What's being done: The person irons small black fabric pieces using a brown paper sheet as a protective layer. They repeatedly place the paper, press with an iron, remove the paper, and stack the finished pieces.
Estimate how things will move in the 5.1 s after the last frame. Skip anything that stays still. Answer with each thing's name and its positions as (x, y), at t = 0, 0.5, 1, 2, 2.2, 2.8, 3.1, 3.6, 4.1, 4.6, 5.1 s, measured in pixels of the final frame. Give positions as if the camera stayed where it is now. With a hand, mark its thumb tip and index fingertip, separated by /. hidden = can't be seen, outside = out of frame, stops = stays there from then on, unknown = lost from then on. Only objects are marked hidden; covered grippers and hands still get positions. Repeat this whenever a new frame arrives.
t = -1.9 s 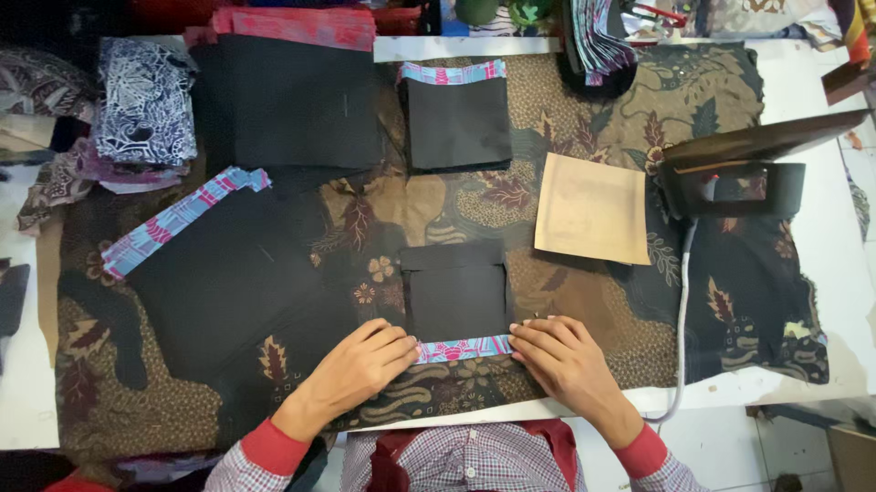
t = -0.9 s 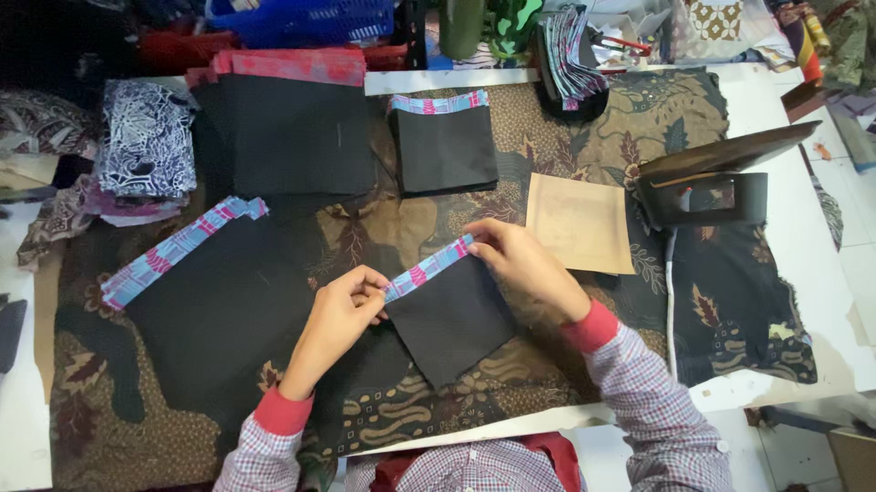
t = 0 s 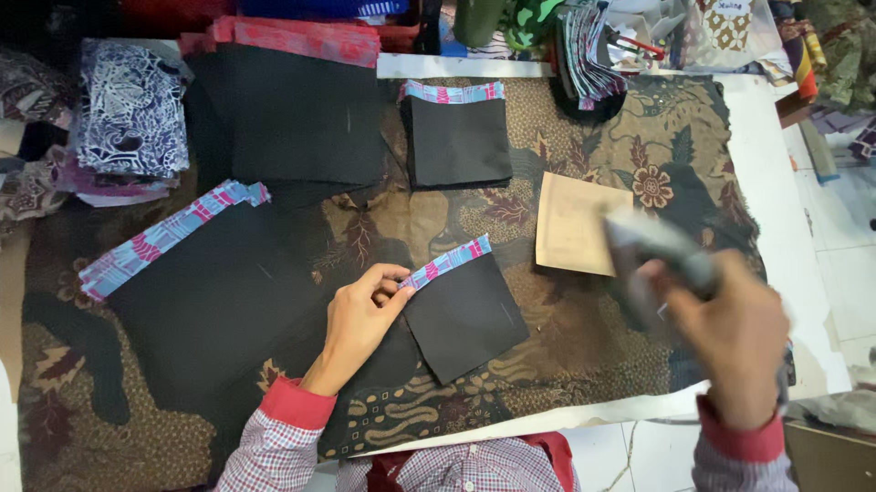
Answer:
black fabric pocket piece with blue-pink trim: (463, 313) (459, 313) (461, 312) (459, 312) (457, 298) (462, 127) (460, 125) (462, 124) (462, 116) (464, 114) (454, 132)
clothes iron: (664, 273) (568, 344) (622, 349) (708, 175) stops
left hand: (410, 292)/(403, 273) (408, 293)/(403, 274) (406, 292)/(402, 270) (402, 289)/(400, 256) (402, 266)/(402, 236) (415, 71)/(413, 62) (413, 62)/(411, 56) (424, 69)/(419, 53) (472, 164)/(470, 143) (446, 133)/(448, 127) (429, 176)/(429, 174)
right hand: (659, 282)/(698, 286) (539, 342)/(580, 339) (622, 345)/(634, 317) (479, 262)/(499, 253) (485, 240)/(488, 236) (502, 75)/(503, 89) (506, 75)/(504, 83) (513, 89)/(524, 85) (512, 145)/(509, 141) (521, 144)/(516, 130) (525, 188)/(499, 161)

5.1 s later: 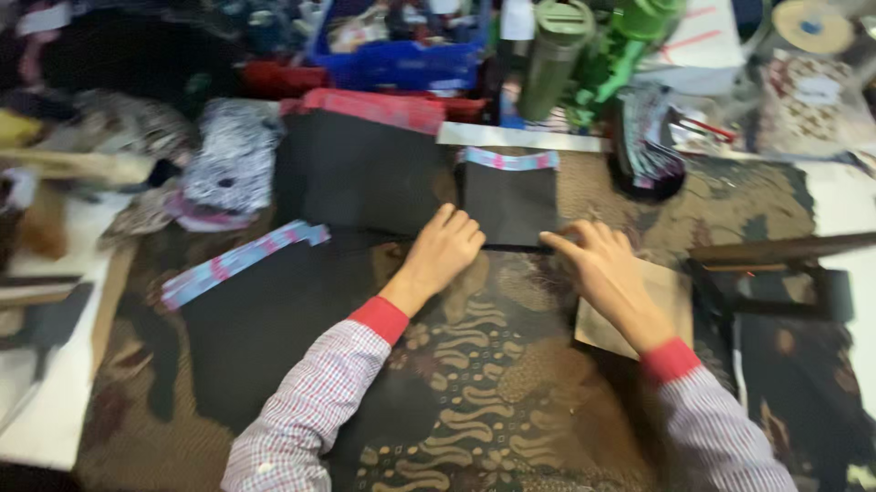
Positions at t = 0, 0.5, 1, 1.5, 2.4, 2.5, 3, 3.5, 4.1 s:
black fabric pocket piece with blue-pink trim: (260, 312) (260, 312) (252, 309) (314, 304) (491, 370) (486, 318) stops
large brown paper sheet: (623, 317) (623, 317) (623, 317) (645, 310) (638, 342) (638, 340) (496, 382) stops
left hand: (474, 243)/(474, 242) (248, 246)/(241, 228) (230, 259)/(222, 251) (305, 283)/(301, 279) (532, 465)/(529, 447) (509, 434)/(513, 426) (436, 347)/(436, 316) (450, 437)/(446, 343) (451, 445)/(448, 342)
right hand: (569, 264)/(544, 235) (632, 352)/(636, 333) (633, 353)/(643, 336) (693, 360)/(691, 348) (695, 408)/(692, 389) (697, 412)/(695, 391) (545, 441)/(532, 418) (541, 452)/(522, 427) (551, 438)/(543, 413)

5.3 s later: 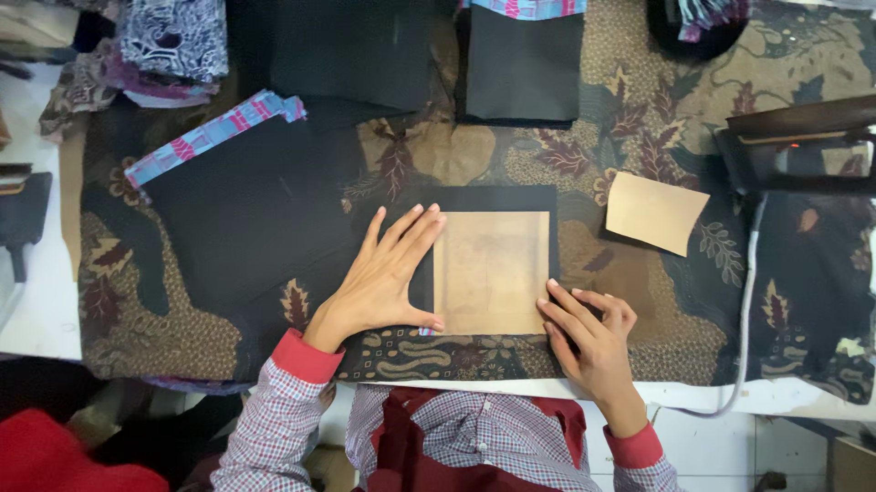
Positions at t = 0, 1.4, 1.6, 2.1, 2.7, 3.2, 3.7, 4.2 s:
black fabric pocket piece with blue-pink trim: (487, 198) (487, 198) (487, 198) (487, 198) (497, 195) (505, 189) (502, 189) (490, 190)
clothes iron: (805, 148) (805, 148) (805, 148) (805, 148) (805, 148) (805, 148) (829, 138) (619, 329)
left hand: (444, 331)/(439, 218) (445, 330)/(440, 217) (445, 329)/(445, 222) (480, 317)/(507, 249) (509, 298)/(550, 256) (513, 302)/(556, 274) (519, 301)/(552, 275) (510, 306)/(543, 281)
right hand: (548, 325)/(543, 300) (549, 323)/(543, 300) (549, 324)/(544, 301) (548, 322)/(555, 298) (549, 321)/(571, 311) (548, 345)/(556, 320) (830, 156)/(859, 139) (629, 315)/(647, 312)

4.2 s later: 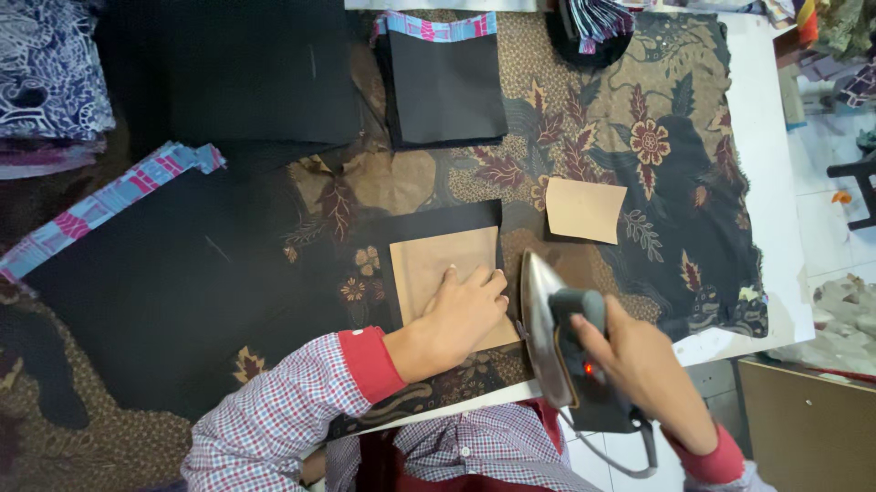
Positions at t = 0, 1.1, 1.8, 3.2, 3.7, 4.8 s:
clothes iron: (572, 335) (518, 276) (542, 343) (719, 176) stops
small brown paper sheet: (584, 210) (584, 210) (584, 210) (538, 265) (497, 211) (589, 184)
left hand: (469, 332)/(495, 302) (460, 296)/(465, 279) (454, 327)/(494, 257) (457, 326)/(486, 251) (453, 331)/(455, 276) (392, 362)/(376, 330)
right hand: (579, 322)/(593, 314) (519, 259)/(553, 259) (546, 330)/(574, 324) (548, 288)/(515, 260) (512, 234)/(479, 215) (430, 353)/(413, 297)

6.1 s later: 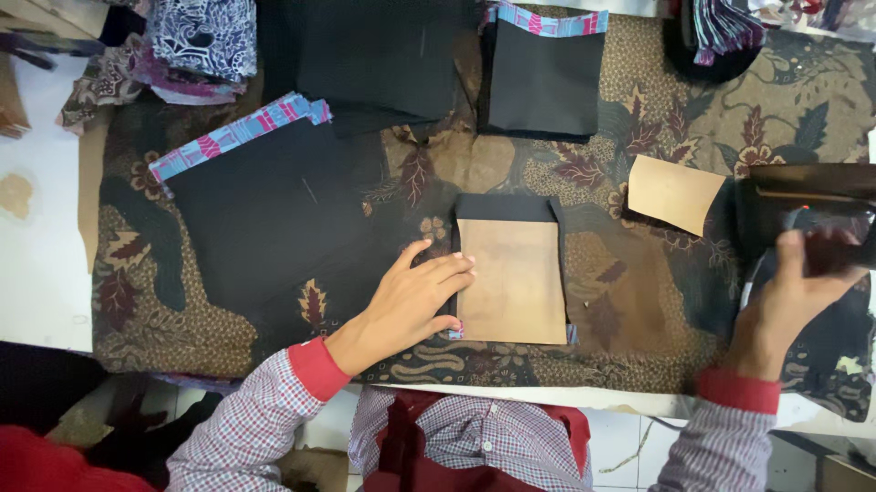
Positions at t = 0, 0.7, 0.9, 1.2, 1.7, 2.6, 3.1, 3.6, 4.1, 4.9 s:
black fabric pocket piece with blue-pink trim: (504, 208) (487, 217) (486, 218) (487, 215) (489, 214) (495, 197) (506, 203) stops
clothes iron: (810, 219) (526, 383) (514, 375) (502, 366) (498, 339) (488, 303) (490, 277) (490, 245) (750, 218) (826, 200)
small brown paper sheet: (673, 194) (673, 194) (673, 194) (673, 194) (673, 194) (673, 194) (673, 194) (673, 194) (673, 194) (643, 156)
left hand: (456, 327)/(470, 278) (452, 327)/(465, 277) (451, 318)/(463, 277) (445, 291)/(462, 276) (443, 259)/(461, 262) (454, 207)/(458, 213) (477, 183)/(483, 179) (447, 311)/(449, 301) (482, 321)/(488, 299) (509, 309)/(503, 278)
right hand: (791, 234)/(843, 226) (528, 412)/(556, 386) (508, 404)/(540, 383) (491, 394)/(526, 372) (486, 345)/(522, 339) (479, 301)/(514, 296) (479, 269)/(514, 269) (481, 222)/(519, 218) (804, 263)/(801, 224) (655, 195)/(633, 154)

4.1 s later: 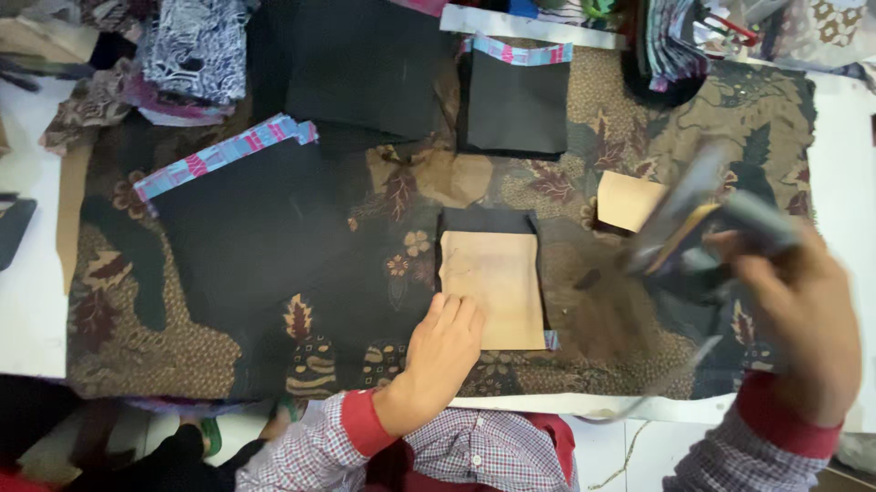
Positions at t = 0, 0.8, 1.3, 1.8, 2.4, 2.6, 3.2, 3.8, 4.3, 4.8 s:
black fabric pocket piece with blue-pink trim: (489, 221) (489, 221) (489, 221) (489, 221) (489, 221) (507, 207) (504, 203) (511, 204) (498, 219) (488, 226)
clothes iron: (705, 230) (768, 214) (768, 214) (768, 214) (768, 214) (768, 214) (768, 214) (768, 214) (768, 214) (777, 213)
small brown paper sheet: (630, 201) (609, 176) (437, 268) (449, 220) (637, 192) stops
left hand: (469, 331)/(473, 310) (493, 320)/(487, 290) (520, 328)/(517, 324) (518, 313)/(516, 302) (526, 269)/(530, 263) (531, 265)/(546, 252) (528, 267)/(538, 249) (525, 268)/(536, 245) (526, 270)/(539, 255) (525, 274)/(537, 265)
right hand: (750, 265)/(745, 231) (621, 209)/(600, 173) (461, 292)/(434, 298) (484, 238)/(441, 232) (556, 250)/(563, 240) (543, 231)/(550, 218) (540, 225)/(542, 212) (550, 233)/(548, 203) (554, 247)/(555, 220) (759, 229)/(817, 225)

